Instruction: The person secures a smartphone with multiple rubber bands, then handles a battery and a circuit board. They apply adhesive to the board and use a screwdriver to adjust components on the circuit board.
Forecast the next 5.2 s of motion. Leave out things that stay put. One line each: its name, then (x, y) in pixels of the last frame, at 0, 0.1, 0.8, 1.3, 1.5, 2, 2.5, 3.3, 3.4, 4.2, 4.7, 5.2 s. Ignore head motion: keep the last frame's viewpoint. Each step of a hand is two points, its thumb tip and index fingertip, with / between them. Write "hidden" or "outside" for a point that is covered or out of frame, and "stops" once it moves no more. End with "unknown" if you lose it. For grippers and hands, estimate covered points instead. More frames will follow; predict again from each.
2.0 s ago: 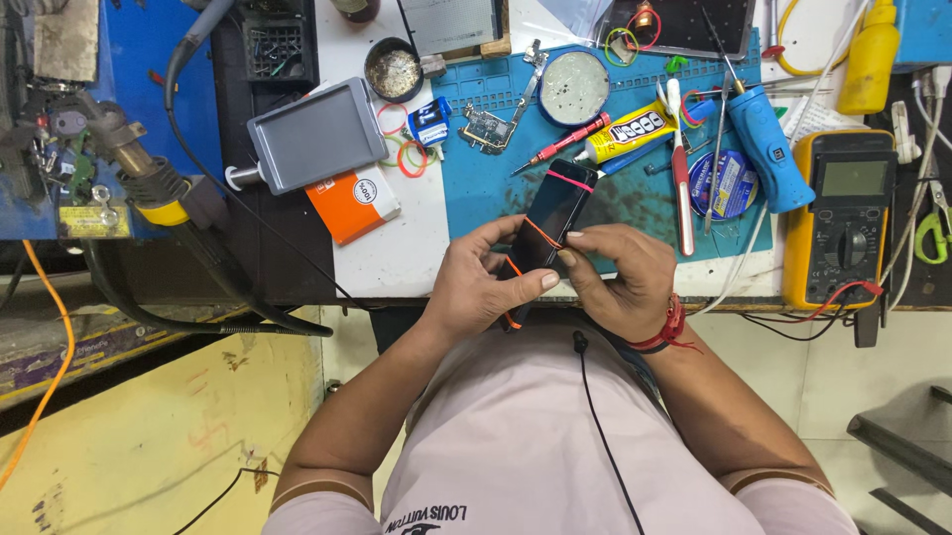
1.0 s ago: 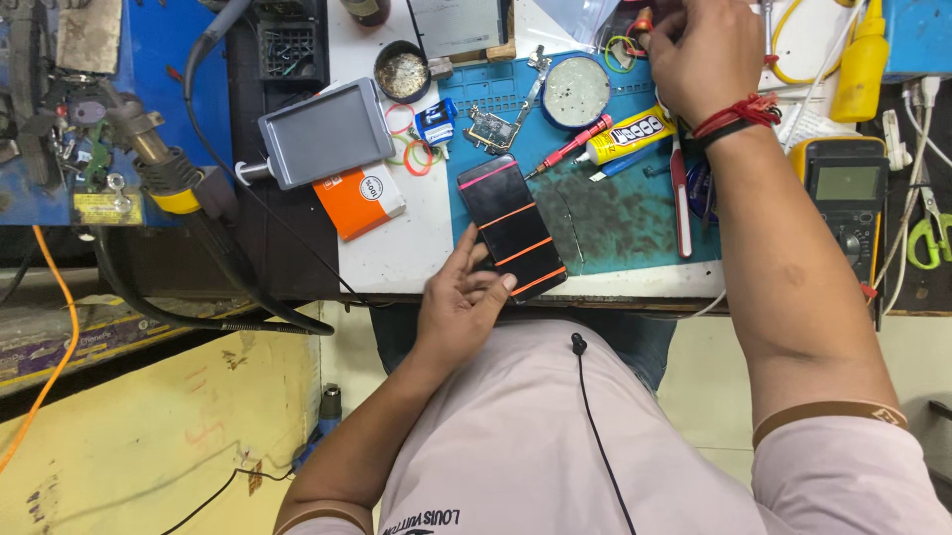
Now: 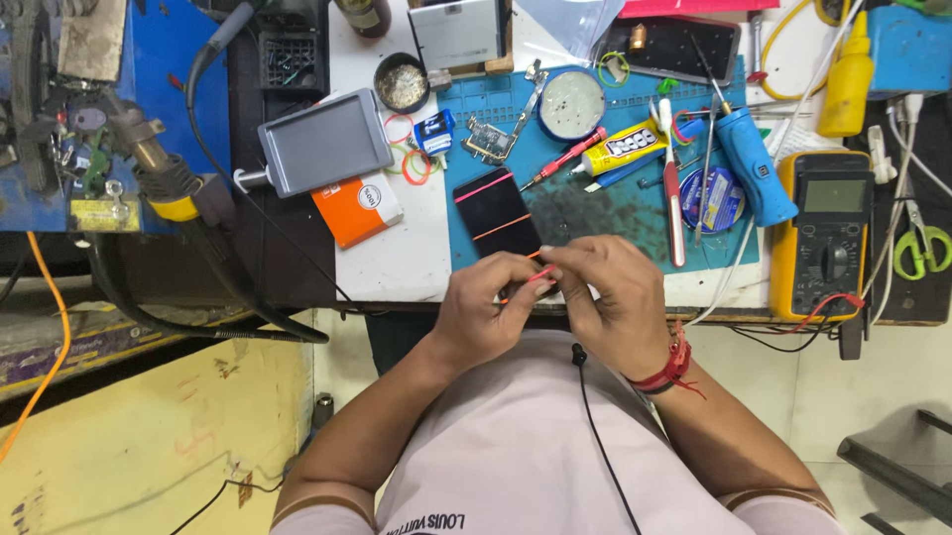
dark smartphone wrapped in rubber bands: (503, 230) (503, 230) (518, 238) (522, 248) (546, 274) (440, 155) (561, 284) (534, 249) (505, 244) (491, 232) (491, 232) (507, 244)
pink rubber band: (543, 273) (537, 275) (617, 269) (585, 258) (558, 206) (585, 281) (572, 276) (538, 238) (492, 237) (465, 212) (465, 212) hidden
yellow-green rubber band: (613, 68) (613, 68) (613, 68) (613, 68) (613, 68) (613, 68) (613, 68) (613, 68) (613, 68) (505, 264) (598, 275) (590, 273)
left hand: (548, 285)/(542, 276) (524, 270)/(518, 265) (543, 310)/(491, 169) (543, 313)/(513, 174) (559, 335)/(558, 214) (505, 204)/(366, 81) (556, 358)/(573, 197) (482, 254)/(494, 241) (485, 280)/(482, 260) (514, 278)/(508, 268) (547, 296)/(526, 226) (521, 318)/(484, 171)
right hand: (559, 268)/(548, 249) (560, 283)/(555, 271) (567, 295)/(620, 214) (536, 291)/(593, 181) (556, 275)/(546, 175) (802, 418)/(773, 327) (558, 294)/(574, 187) (623, 148)/(626, 135) (639, 98)/(649, 79) (526, 265)/(531, 254) (552, 314)/(597, 218) (539, 303)/(592, 208)

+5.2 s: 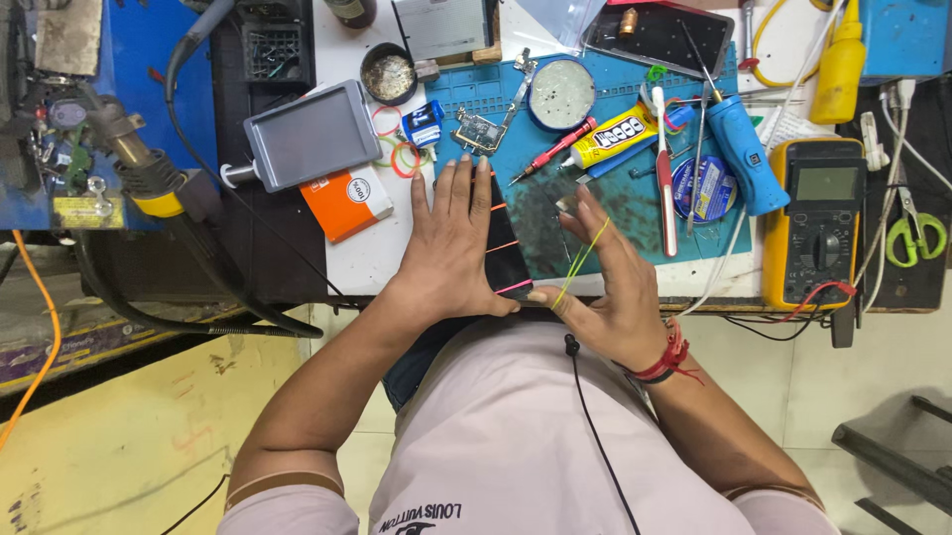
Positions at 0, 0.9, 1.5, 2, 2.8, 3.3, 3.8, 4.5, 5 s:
dark smartphone wrapped in rubber bands: (498, 238) (534, 270) (468, 160) (552, 293) (545, 276) (551, 287) (550, 267) (546, 266) (556, 221)
pink rubber band: hidden hidden hidden hidden (531, 288) (547, 302) (546, 287) (542, 288) (541, 199)
yellow-green rubber band: (580, 265) (532, 244) (561, 281) (557, 297) (547, 243) (544, 252) (546, 245) (541, 251) (578, 206)
left hand: (514, 312)/(475, 164) (543, 331)/(526, 210) (533, 227)/(407, 72) (542, 367)/(576, 222) (487, 203)/(497, 195) (499, 221)/(501, 221) (507, 214)/(520, 211) (500, 226)/(521, 206) (549, 277)/(553, 235)
right hand: (531, 296)/(583, 200) (521, 290)/(513, 204) (696, 421)/(680, 348) (553, 280)/(557, 196) (593, 272)/(565, 255) (594, 273)/(574, 259) (585, 263)/(576, 243) (580, 258)/(577, 238) (593, 224)/(566, 206)

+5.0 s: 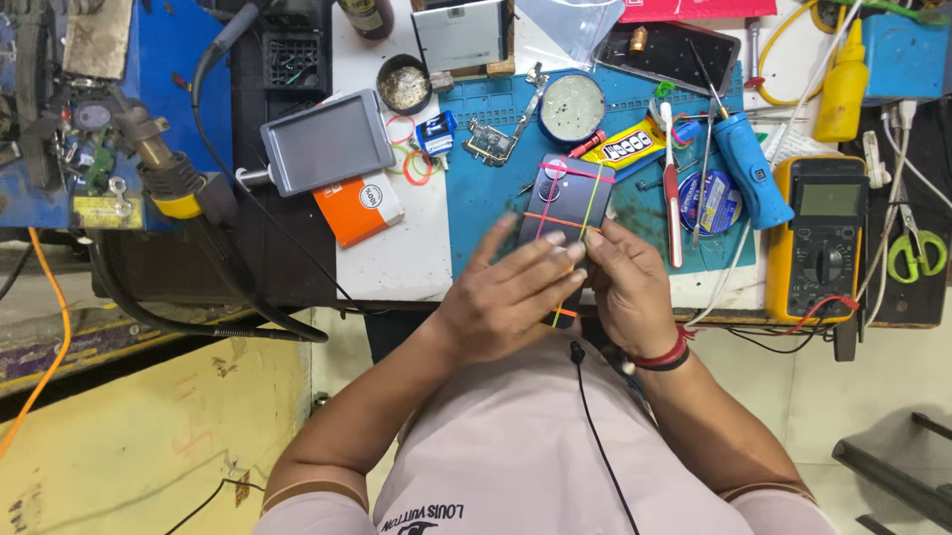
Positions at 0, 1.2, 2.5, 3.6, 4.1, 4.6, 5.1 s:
dark smartphone wrapped in rubber bands: (562, 230) (508, 224) (520, 225) (491, 246) (493, 253) stops
pink rubber band: (547, 208) (479, 224) (506, 231) (488, 254) stops
yellow-green rubber band: (586, 215) (509, 220) (536, 204) (500, 225) (503, 232) stops
left hand: (554, 286)/(560, 244) (506, 244)/(517, 223) (543, 276)/(548, 280) (498, 283)/(509, 205) (513, 290)/(515, 217) (518, 289)/(517, 217) (522, 284)/(517, 217)
right hand: (598, 233)/(571, 215) (552, 290)/(558, 259) (595, 251)/(567, 251) (532, 330)/(578, 269) (549, 305)/(551, 291) (537, 302)/(555, 299) (540, 300)/(553, 290)

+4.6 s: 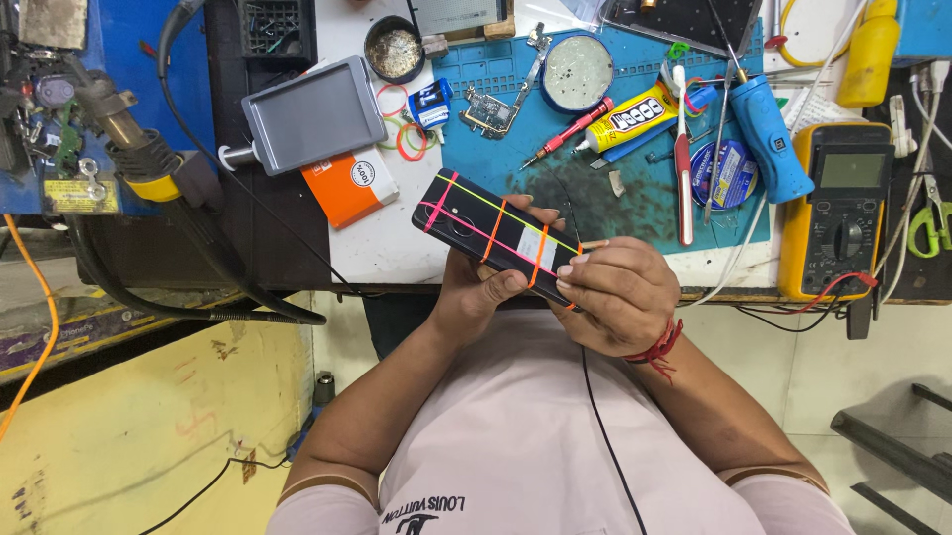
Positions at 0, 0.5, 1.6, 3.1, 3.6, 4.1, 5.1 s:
dark smartphone wrapped in rubber bands: (500, 239) (503, 238) (498, 223) (838, 157) hidden hidden hidden
pink rubber band: (495, 244) (499, 241) (514, 211) hidden hidden hidden hidden
yellow-green rubber band: (510, 217) (512, 216) (479, 231) hidden hidden hidden hidden
left hand: (524, 277)/(524, 199) (529, 270)/(524, 198) (422, 190)/(532, 194) (480, 179)/(576, 196) (516, 197)/(578, 198) (538, 203)/(578, 191) (420, 95)/(400, 42)
right hand: (544, 289)/(564, 287) (548, 287)/(562, 277) (549, 271)/(542, 251) (797, 251)/(806, 229) unknown

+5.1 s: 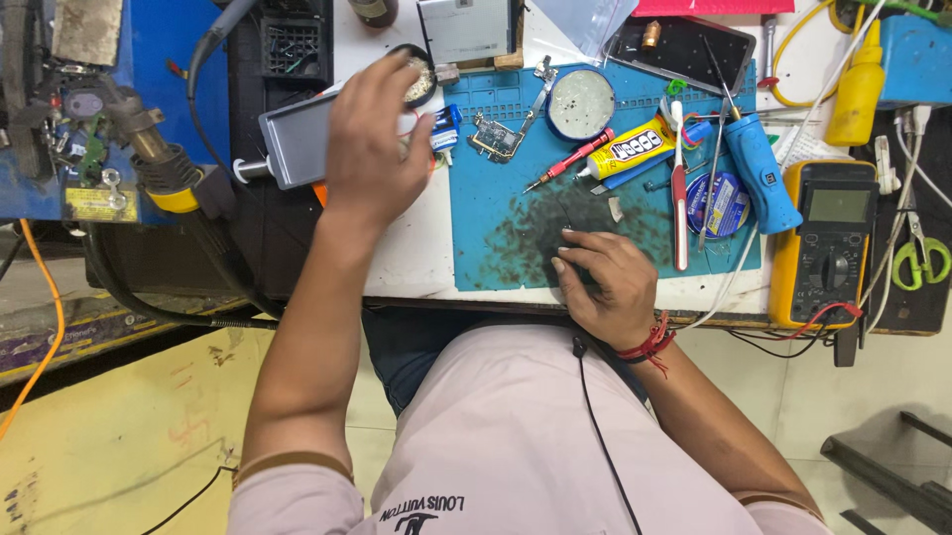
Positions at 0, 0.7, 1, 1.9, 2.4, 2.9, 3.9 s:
white battery with green sticker: (467, 30) (537, 218) (560, 233) (560, 232) (563, 237) (572, 244) (581, 256)
clear plastic sleeve: (583, 24) (583, 24) (583, 24) (583, 24) (610, 22) (584, 4) (516, 238)
left hand: (432, 119)/(415, 69) (514, 244)/(521, 231) (442, 213)/(365, 165) (376, 160)/(361, 154) (546, 60)/(581, 23) (544, 39)/(547, 31) (509, 232)/(502, 209)
right hand: (561, 260)/(566, 251) (574, 248)/(559, 225) (573, 242)/(567, 225) (576, 241)/(570, 222) (583, 247)/(579, 229) (597, 254)/(595, 232) (595, 273)/(599, 254)

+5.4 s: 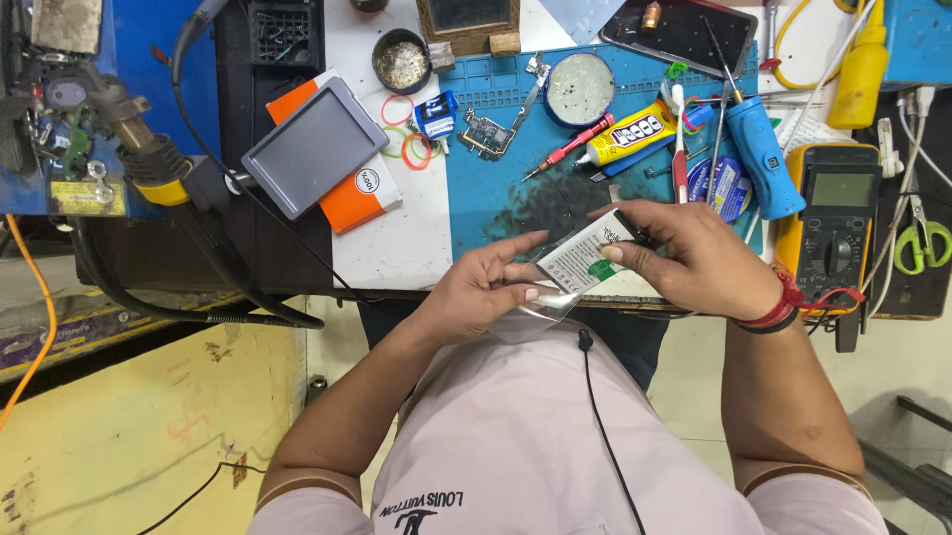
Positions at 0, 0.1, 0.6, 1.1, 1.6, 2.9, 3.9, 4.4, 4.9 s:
white battery with green sticker: (591, 253) (588, 255) (556, 245) (537, 274) (539, 280) (571, 298) (547, 322) (538, 333) (543, 339)
clear plastic sleeve: (537, 305) (534, 305) (542, 267) (539, 268) (538, 277) (569, 287) (547, 311) (538, 324) (543, 329)
left hand: (535, 293)/(545, 232) (537, 293)/(547, 233) (535, 265)/(541, 217) (530, 259)/(531, 216) (530, 257)/(536, 229) (556, 291)/(565, 261) (534, 269)/(554, 263) (537, 276)/(550, 260) (542, 286)/(551, 272)
right hand: (607, 254)/(595, 215) (601, 257)/(590, 215) (565, 248)/(584, 207) (570, 258)/(581, 202) (575, 258)/(566, 228) (608, 238)/(596, 237) (585, 261)/(588, 241) (553, 275)/(550, 248) (563, 274)/(578, 267)

